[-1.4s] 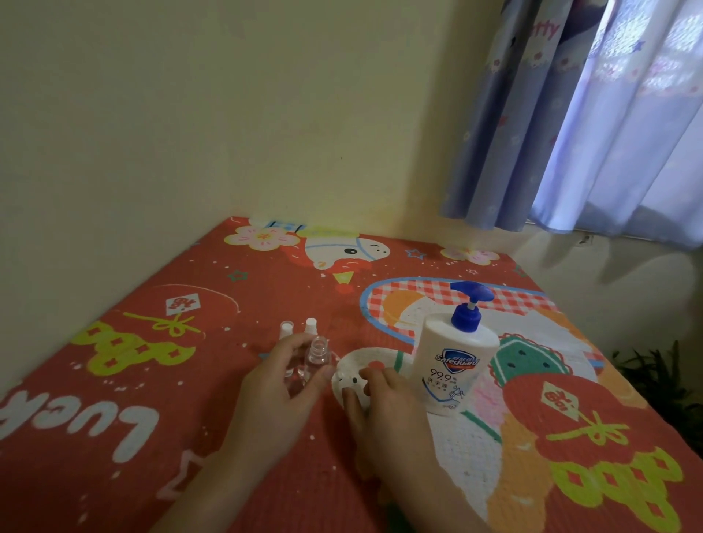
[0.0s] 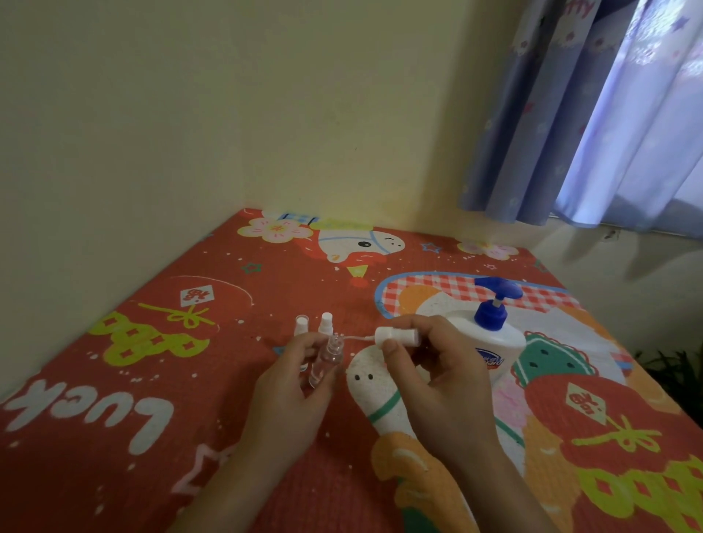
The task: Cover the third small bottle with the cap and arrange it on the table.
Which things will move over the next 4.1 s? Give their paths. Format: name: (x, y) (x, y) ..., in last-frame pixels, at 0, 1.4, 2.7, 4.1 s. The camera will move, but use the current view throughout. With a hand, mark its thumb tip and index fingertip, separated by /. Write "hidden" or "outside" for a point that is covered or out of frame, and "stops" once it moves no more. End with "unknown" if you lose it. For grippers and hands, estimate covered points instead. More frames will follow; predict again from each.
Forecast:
small clear bottle: (325, 363) (346, 385) stops
white spray cap with tube: (395, 336) (368, 348) (372, 355) (373, 354)
left hand: (342, 365)/(335, 339) (356, 392)/(366, 365) (363, 393)/(374, 349) (366, 392)/(377, 360)
right hand: (388, 341)/(386, 330) (347, 356)/(360, 319) (348, 350)/(377, 361) (352, 358)/(371, 358)

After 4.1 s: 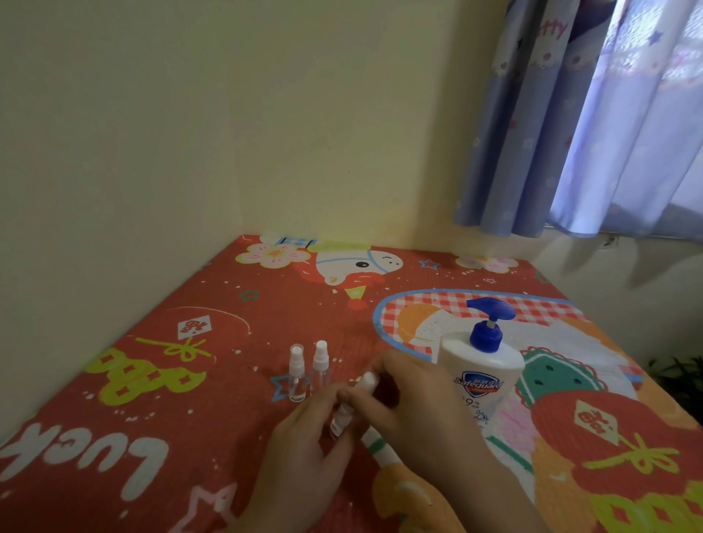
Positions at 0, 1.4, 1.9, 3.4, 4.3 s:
small clear bottle: (343, 418) (344, 412) (341, 411) (341, 384) (344, 384)
white spray cap with tube: (366, 385) (365, 380) (360, 378) (346, 355) (347, 354)
left hand: (362, 423)/(371, 390) (353, 410)/(360, 372) (360, 412)/(351, 379) (302, 380)/(307, 370) (313, 385)/(309, 417)
right hand: (344, 390)/(364, 387) (354, 386)/(346, 352) (356, 390)/(348, 355) (336, 366)/(338, 357) (433, 431)/(431, 427)

